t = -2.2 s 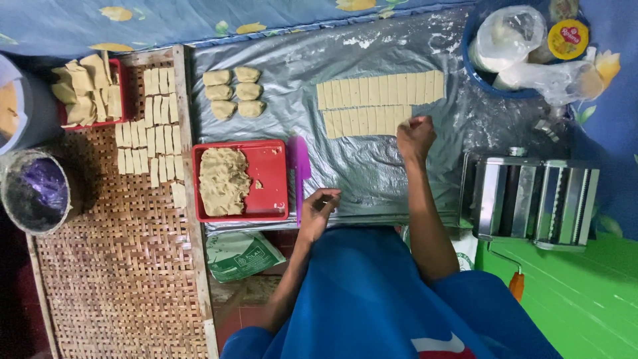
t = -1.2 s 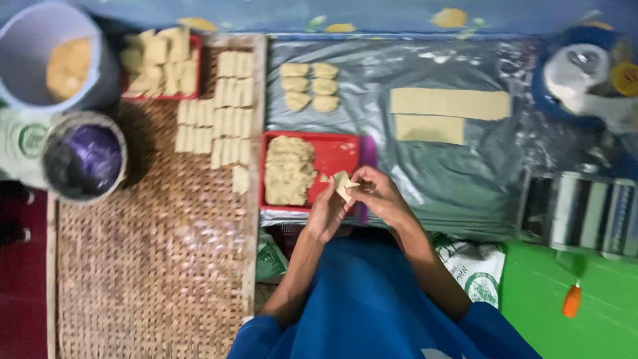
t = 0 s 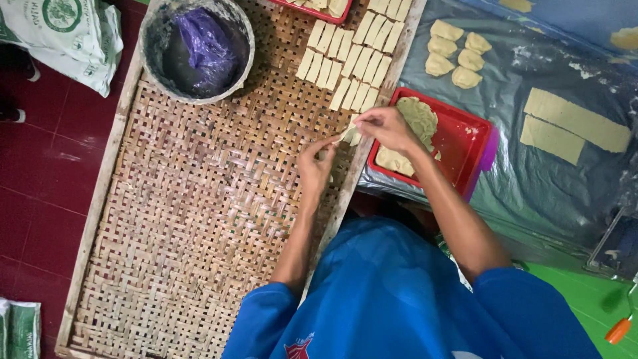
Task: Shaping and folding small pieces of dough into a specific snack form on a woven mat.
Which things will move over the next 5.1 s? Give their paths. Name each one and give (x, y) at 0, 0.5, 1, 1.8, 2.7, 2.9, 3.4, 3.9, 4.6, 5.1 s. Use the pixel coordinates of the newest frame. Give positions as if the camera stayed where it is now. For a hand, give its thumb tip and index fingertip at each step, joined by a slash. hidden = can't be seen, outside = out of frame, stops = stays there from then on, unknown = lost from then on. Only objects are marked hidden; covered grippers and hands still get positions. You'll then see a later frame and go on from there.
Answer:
pale dough strip: (349, 131) (340, 123) (330, 128) stops
pale dough strip: hidden hidden hidden (332, 139) (328, 123) (329, 120) (327, 124) (314, 128) stops
left hand: (335, 149)/(338, 140) (335, 143)/(340, 139) (333, 146)/(328, 127) (341, 147)/(322, 118) (326, 131)/(321, 120) (326, 124)/(323, 118) (339, 127)/(326, 116) (328, 121)/(326, 115) (407, 161)/(409, 162) (507, 179)/(509, 177)
right hand: (360, 126)/(356, 120) (347, 118)/(344, 112) (359, 108)/(358, 102) (345, 130)/(343, 132) (338, 113)/(338, 109) (356, 112)/(354, 109) (374, 126)/(373, 122) (382, 139)/(380, 132) (524, 157)/(524, 152) (551, 151)/(553, 147)

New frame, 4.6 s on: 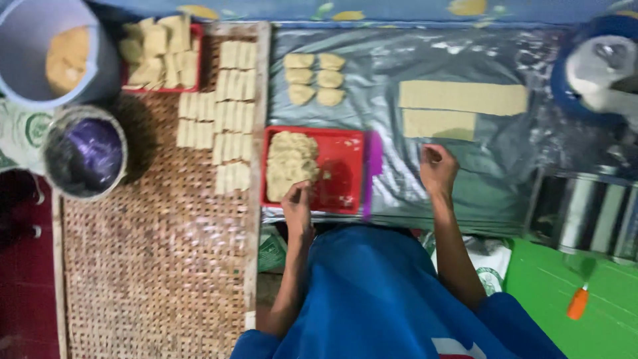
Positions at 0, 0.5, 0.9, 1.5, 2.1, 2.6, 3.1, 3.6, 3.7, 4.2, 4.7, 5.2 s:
pale dough strip: (471, 127) (471, 127) (476, 114) (481, 119) (318, 176) (215, 213) (201, 164) (203, 161) (203, 161) (203, 161) (199, 167) (199, 167)
pale dough strip: (462, 126) (462, 126) (462, 126) (468, 122) (312, 183) (210, 204) (190, 174) (191, 170) (190, 171) (191, 172) (201, 171) (190, 164)
left hand: (307, 184)/(311, 185) (404, 178)/(406, 175) (420, 179)/(420, 174) (407, 180)/(408, 176) (310, 182)/(316, 180) (222, 202)/(224, 203) (205, 174)/(201, 176) (208, 173)/(200, 173) (208, 174)/(201, 174) (209, 172)/(200, 176) (209, 177)/(210, 182) (195, 176)/(188, 164)
right hand: (425, 150)/(423, 145) (463, 133)/(466, 129) (465, 126)/(467, 124) (473, 120)/(479, 120) (331, 187)/(333, 178) (227, 208)/(218, 204) (212, 156)/(204, 152) (217, 150)/(211, 149) (216, 150)/(210, 150) (209, 153)/(205, 153) (186, 161)/(193, 161) (200, 159)/(196, 152)

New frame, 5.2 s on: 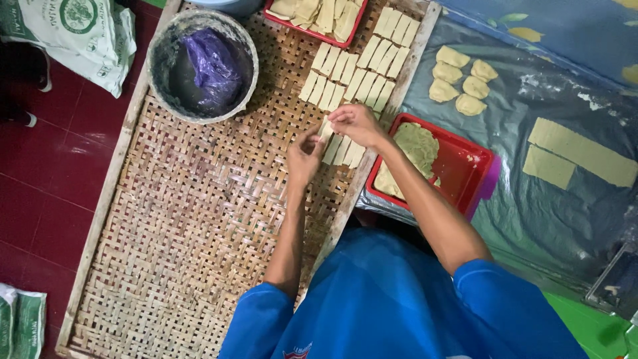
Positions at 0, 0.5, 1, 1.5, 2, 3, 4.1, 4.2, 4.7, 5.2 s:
pale dough strip: (567, 177) (567, 177) (567, 177) (567, 177) (567, 177) (564, 174) (612, 183) (612, 191) (446, 200) (336, 159)
pale dough strip: (559, 173) (559, 173) (559, 173) (559, 173) (559, 173) (559, 173) (602, 183) (603, 191) (435, 186) hidden
left hand: (325, 144)/(319, 128) (316, 132)/(315, 127) (315, 132)/(313, 128) (311, 140)/(307, 133) (326, 151)/(323, 148) (562, 244)/(561, 237) (575, 205)/(570, 208) (575, 193)/(572, 205) (443, 185)/(446, 182) (329, 166)/(332, 156)
right hand: (335, 128)/(331, 118) (327, 117)/(326, 113) (352, 117)/(350, 109) (469, 179)/(468, 173) (533, 199)/(536, 192) (561, 179)/(558, 179) (600, 184)/(611, 179) (599, 193)/(610, 184) (455, 195)/(456, 188) (349, 148)/(344, 148)

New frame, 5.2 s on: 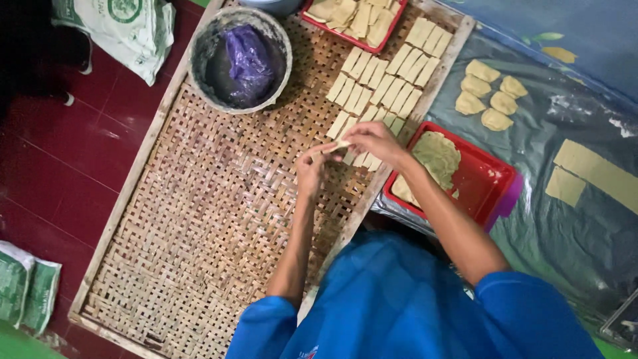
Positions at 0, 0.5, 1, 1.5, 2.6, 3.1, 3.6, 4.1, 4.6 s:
pale dough strip: (336, 147) (324, 116) (325, 113) (328, 112) (324, 122) stops
pale dough strip: hidden hidden hidden hidden (371, 146) (360, 137) (341, 133) (324, 114) (320, 112)
left hand: (328, 152)/(333, 143) (326, 124)/(320, 115) (327, 124)/(322, 117) (322, 126)/(320, 122) (368, 134)/(363, 113) (348, 148)/(337, 132) (326, 147)/(331, 146) (317, 136)/(317, 130) (315, 129)/(315, 126)
right hand: (349, 137)/(345, 137) (335, 108)/(333, 102) (334, 104)/(330, 101) (338, 104)/(335, 102) (374, 165)/(377, 158) (374, 135)/(372, 130) (355, 131)/(353, 121) (335, 105)/(332, 100) (331, 103)/(329, 101)

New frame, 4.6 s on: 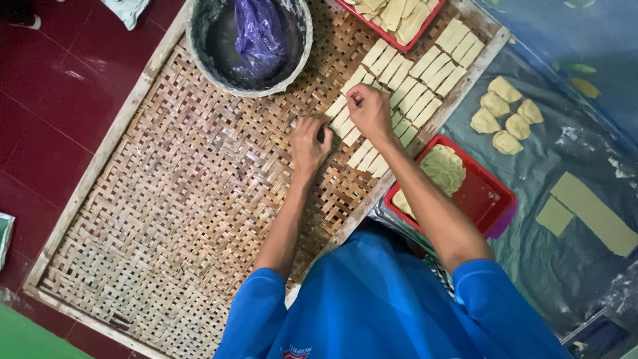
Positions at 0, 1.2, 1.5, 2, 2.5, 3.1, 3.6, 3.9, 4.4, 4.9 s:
pale dough strip: (563, 223) (563, 223) (563, 223) (577, 235) (579, 230) (605, 252) (603, 296) (564, 307) (382, 245) (355, 206)
pale dough strip: (557, 218) (557, 218) (557, 218) (557, 218) (550, 216) (549, 223) (528, 249) hidden hidden hidden
left hand: (328, 126)/(330, 122) (456, 241)/(465, 242) (504, 263)/(512, 263) (547, 232)/(557, 222) (543, 214)/(553, 205) (542, 216)/(549, 209) (522, 239)/(528, 233) (462, 240)/(469, 242) (360, 233)/(355, 227) (348, 205)/(344, 202)
right hand: (349, 99)/(347, 97) (523, 242)/(527, 237) (532, 251)/(537, 246) (547, 230)/(560, 223) (549, 215)/(557, 212) (564, 237)/(569, 233) (554, 268)/(552, 262) (507, 276)/(510, 269) (379, 226)/(378, 214) (360, 180)/(359, 178)

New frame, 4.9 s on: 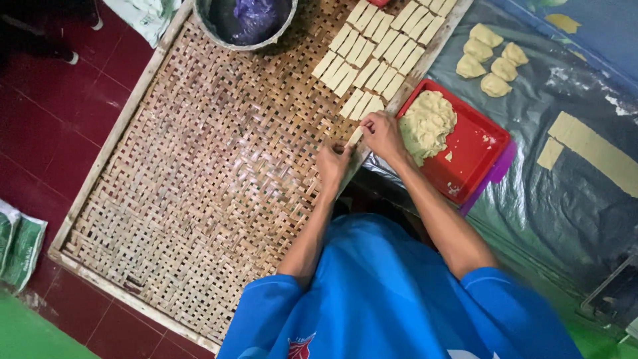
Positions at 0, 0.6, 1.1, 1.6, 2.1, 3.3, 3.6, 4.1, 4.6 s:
pale dough strip: hidden hidden (349, 152) (357, 155) (361, 159) (364, 136) (354, 132) (349, 131) (348, 128)
left hand: (354, 150)/(350, 149) (350, 154)/(345, 152) (327, 121)/(357, 119) (351, 127)/(369, 114) (358, 145)/(357, 119) (355, 149)/(356, 142) (341, 146)/(345, 141) stops
right hand: (366, 130)/(364, 127) (363, 132)/(360, 128) (375, 144)/(376, 145) (360, 154)/(361, 151) (368, 157)/(364, 152) (379, 141)/(377, 128) (362, 127)/(359, 122) stops

